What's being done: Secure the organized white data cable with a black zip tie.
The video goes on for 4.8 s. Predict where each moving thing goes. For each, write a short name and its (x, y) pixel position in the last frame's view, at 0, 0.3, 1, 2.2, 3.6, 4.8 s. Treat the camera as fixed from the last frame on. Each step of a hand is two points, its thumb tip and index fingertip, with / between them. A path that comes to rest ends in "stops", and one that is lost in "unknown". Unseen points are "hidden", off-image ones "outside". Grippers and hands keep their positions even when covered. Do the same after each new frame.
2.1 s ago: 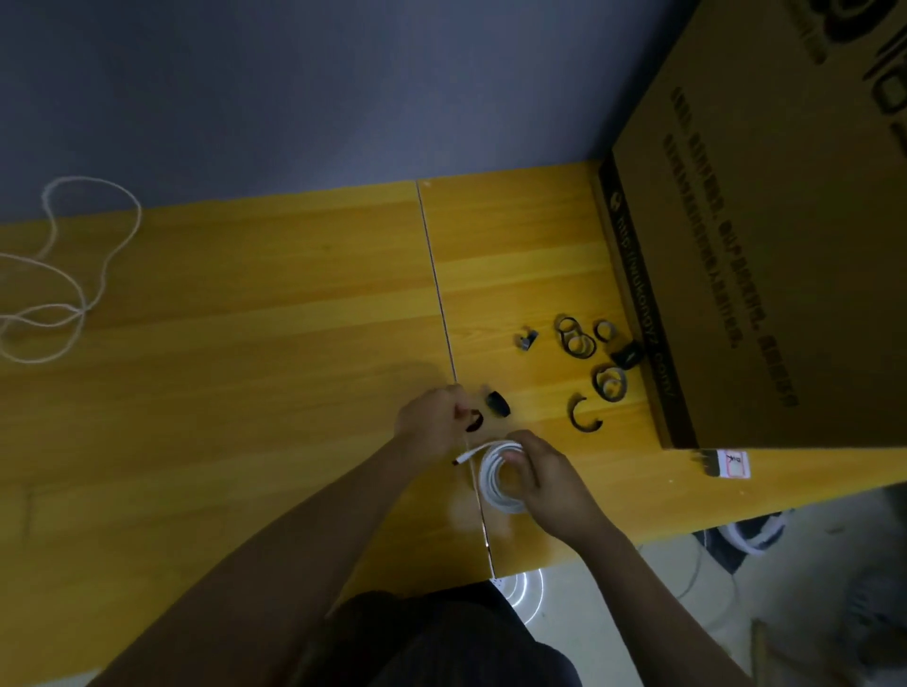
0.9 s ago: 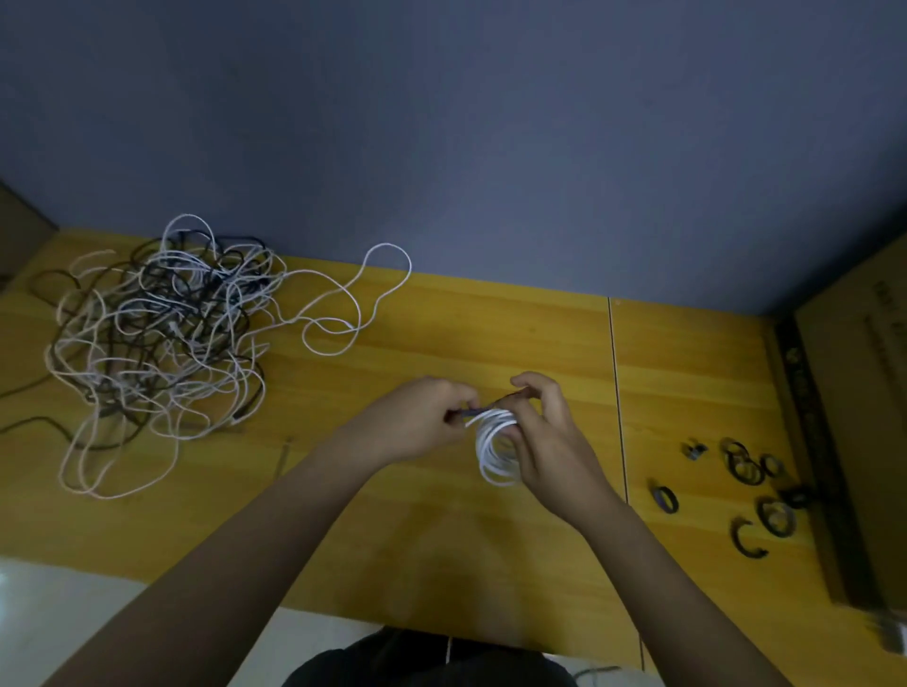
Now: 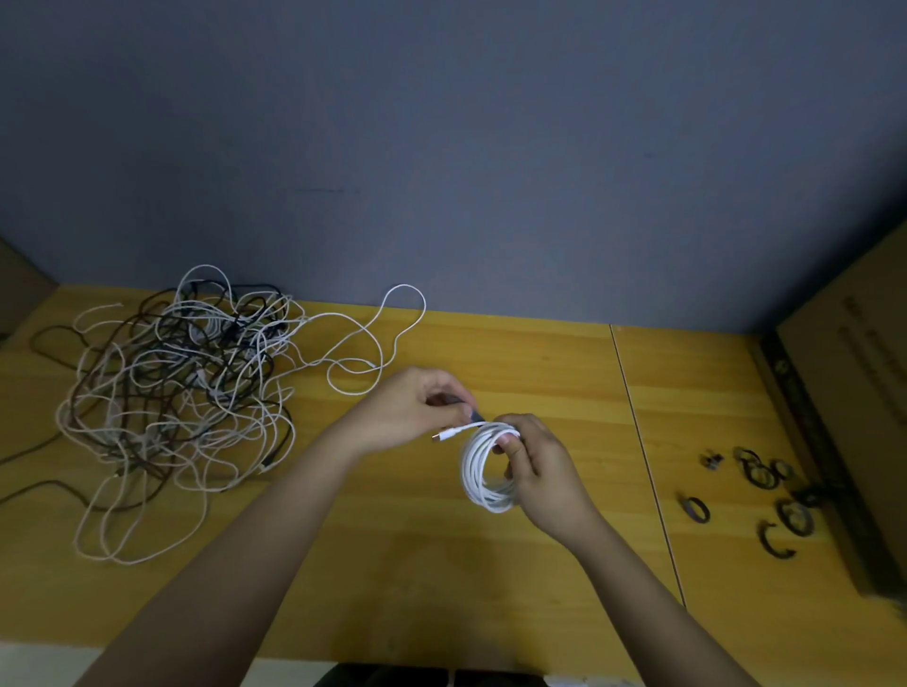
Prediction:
white data cable: (489, 466) (482, 474) (494, 468) (487, 461) (477, 440) (521, 407)
black cable tie: (468, 409) (472, 403) (488, 426) (493, 401) (495, 405) (548, 373)
left hand: (470, 410)/(477, 408) (479, 393)/(492, 401) (497, 452)/(508, 399) (489, 397)/(503, 398) (496, 406)/(501, 384) (548, 367)/(556, 349)
right hand: (501, 430)/(483, 430) (491, 440)/(476, 429) (512, 431)/(512, 422) (512, 421)/(503, 428) (502, 422)/(496, 397) (549, 378)/(549, 356)

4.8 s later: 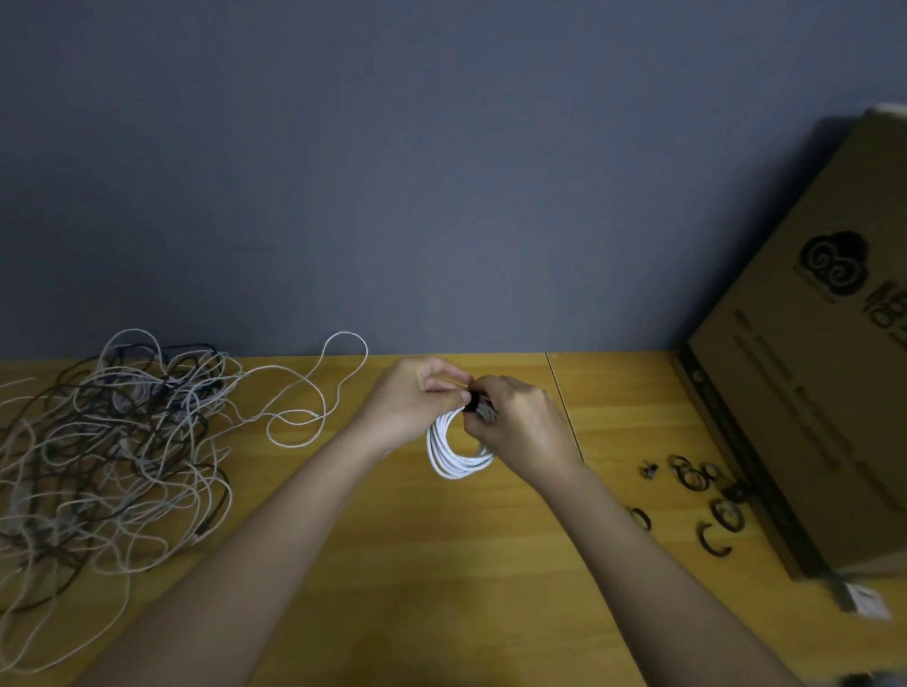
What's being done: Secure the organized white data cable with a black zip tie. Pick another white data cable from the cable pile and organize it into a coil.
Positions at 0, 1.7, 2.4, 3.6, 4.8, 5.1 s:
white data cable: (459, 439) (652, 361) stops
black cable tie: (473, 402) (666, 362) stops
white data cable: hidden hidden hidden (103, 456) outside outside
left hand: (468, 396)/(473, 378) (587, 362)/(591, 364) (248, 420)/(245, 431) outside outside outside
right hand: (471, 406)/(470, 386) (652, 382)/(672, 365) (344, 398)/(343, 389) (106, 441)/(110, 446) outside outside

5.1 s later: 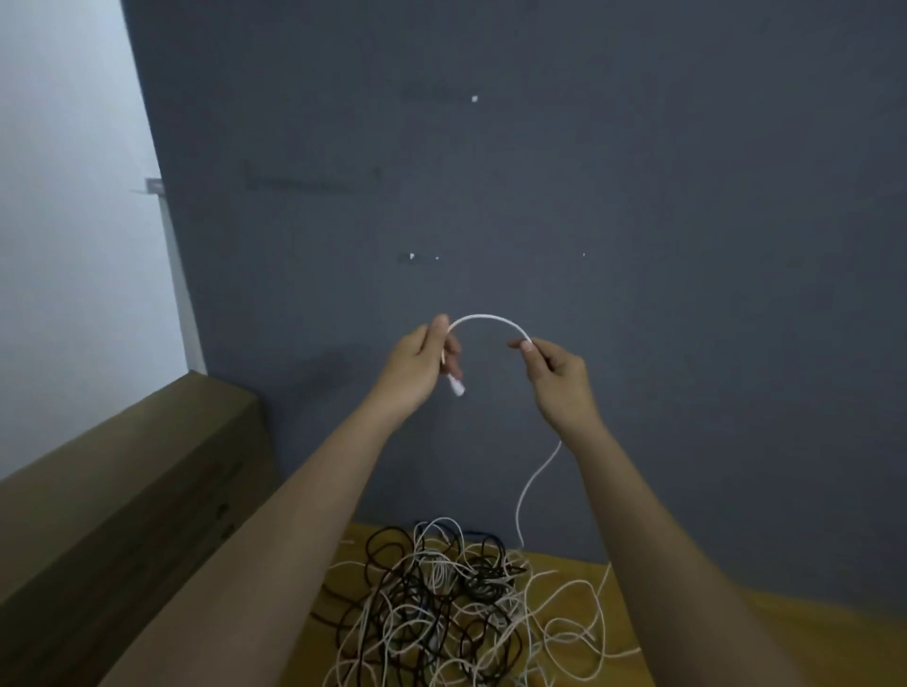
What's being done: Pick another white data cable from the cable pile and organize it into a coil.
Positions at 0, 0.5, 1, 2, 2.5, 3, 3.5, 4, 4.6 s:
white data cable: (486, 317) (423, 455) (429, 547) (421, 558) (402, 560) (458, 604) (493, 407) (537, 270) (412, 460)
left hand: (439, 316)/(453, 348) (422, 386)/(441, 384) (433, 514)/(444, 495) (401, 550)/(389, 579) (405, 525)/(422, 539) (446, 587)/(430, 630) (449, 421)/(444, 456) (485, 301)/(481, 333) (391, 429)/(383, 463)
right hand: (527, 343)/(511, 346) (444, 517)/(433, 505) (464, 572)/(471, 575) (468, 551)/(456, 557) (392, 672)/(403, 638) (498, 617)/(497, 602) (531, 428)/(524, 450) (587, 297)/(573, 315) (422, 496)/(432, 514)

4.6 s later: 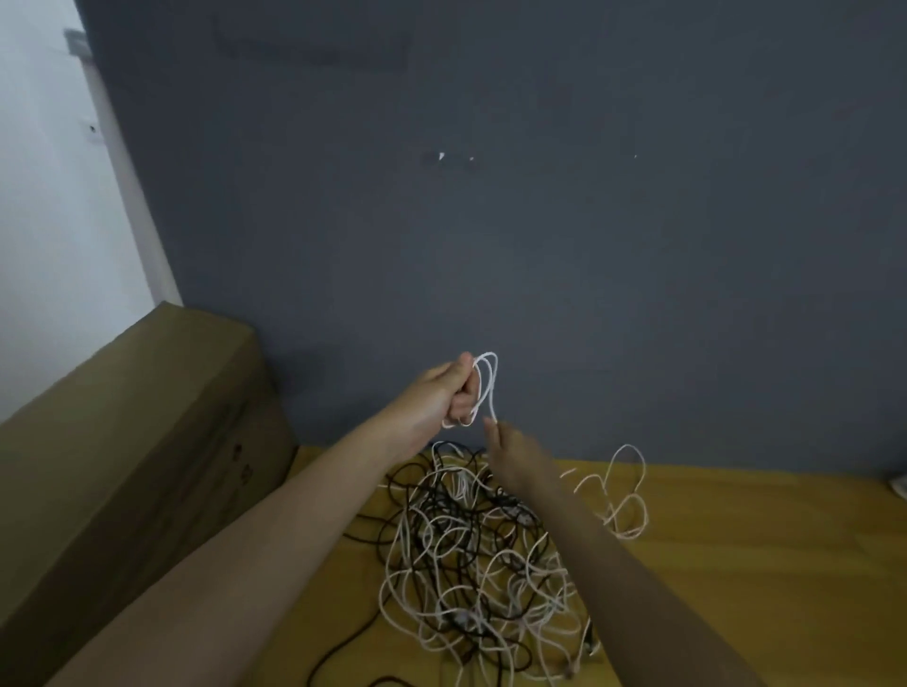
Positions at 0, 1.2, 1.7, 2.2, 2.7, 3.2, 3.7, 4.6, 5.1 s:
white data cable: (480, 385) (409, 579) (415, 552) (399, 548) (400, 518) (389, 538) (389, 524) (365, 515) (376, 493)
left hand: (470, 354)/(472, 391) (408, 552)/(382, 614) (408, 534)/(395, 567) (406, 539)/(405, 565) (421, 513)/(418, 532) (409, 507)/(367, 545) (367, 496)/(336, 528) (383, 513)/(364, 533) (367, 459)/(368, 513)
right hand: (484, 419)/(487, 436) (480, 568)/(470, 567) (389, 628)/(394, 625) (340, 635)/(365, 611) (344, 599)/(368, 615) (415, 521)/(429, 534) (428, 569)/(417, 584) (372, 544)/(384, 547) (413, 477)/(412, 486)

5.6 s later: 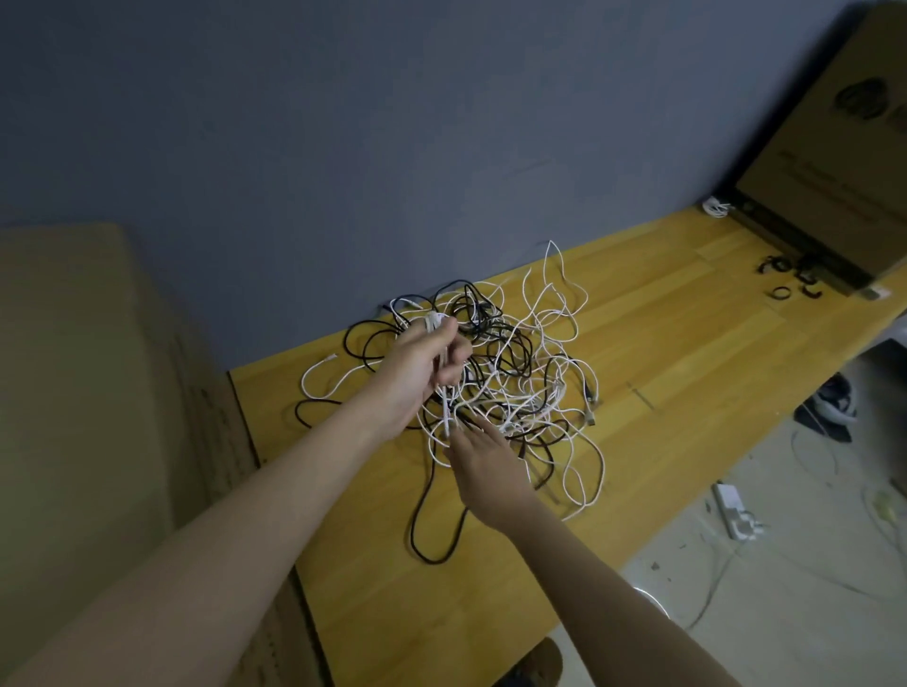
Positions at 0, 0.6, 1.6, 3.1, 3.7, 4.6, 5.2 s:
white data cable: (437, 340) (456, 371) (443, 348) (428, 332) (455, 358) (439, 332) (428, 336)
left hand: (455, 319)/(456, 342) (503, 393)/(468, 400) (473, 353)/(431, 370) (467, 348)/(452, 352) (495, 374)/(463, 382) (434, 317)/(454, 334) (461, 339)/(460, 356)
right hand: (453, 456)/(450, 448) (539, 399)/(533, 380) (509, 391)/(529, 336) (435, 452)/(434, 445) (586, 323)/(584, 316) (453, 428)/(452, 425) (452, 454)/(443, 436)

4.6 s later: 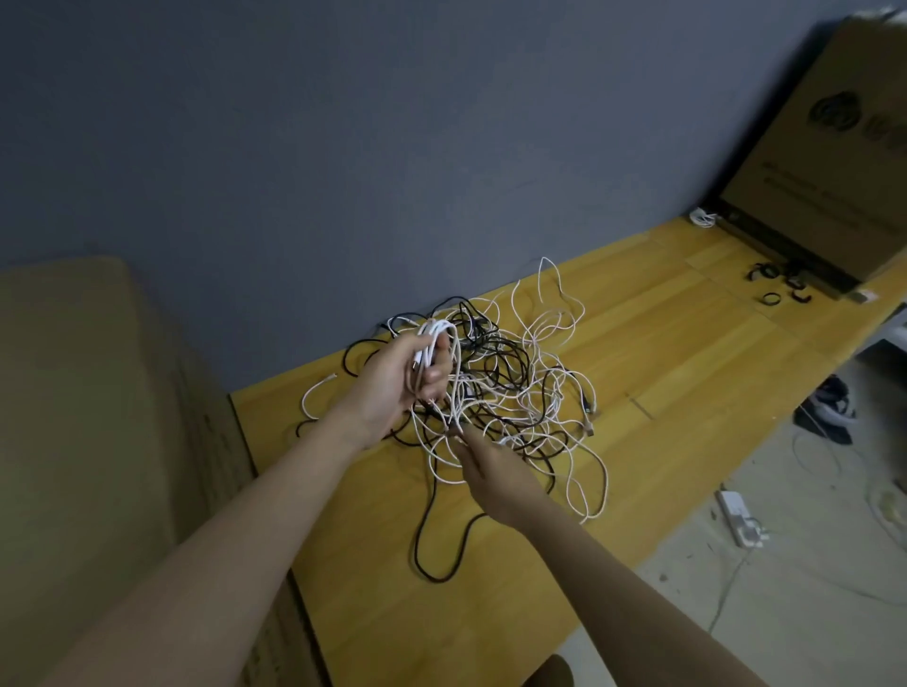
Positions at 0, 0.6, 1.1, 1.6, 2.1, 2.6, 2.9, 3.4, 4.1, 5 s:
white data cable: (437, 351) (425, 355) (469, 389) (422, 347) (412, 340) (383, 327) (373, 319) (381, 321) (454, 354) (425, 371)
left hand: (430, 337)/(451, 353) (457, 358)/(457, 374) (502, 383)/(478, 418) (442, 337)/(420, 368) (438, 334)/(424, 363) (405, 317)/(395, 339) (398, 311)/(391, 332) (402, 310)/(395, 335) (441, 316)/(450, 362) (459, 393)/(438, 391)
right hand: (453, 444)/(452, 441) (453, 471)/(443, 453) (524, 415)/(521, 415) (538, 402)/(519, 417) (521, 493)/(506, 494) (561, 469)/(551, 477) (538, 510)/(538, 529) (543, 445)/(569, 408) (512, 335)/(491, 341) (492, 446)/(477, 437)

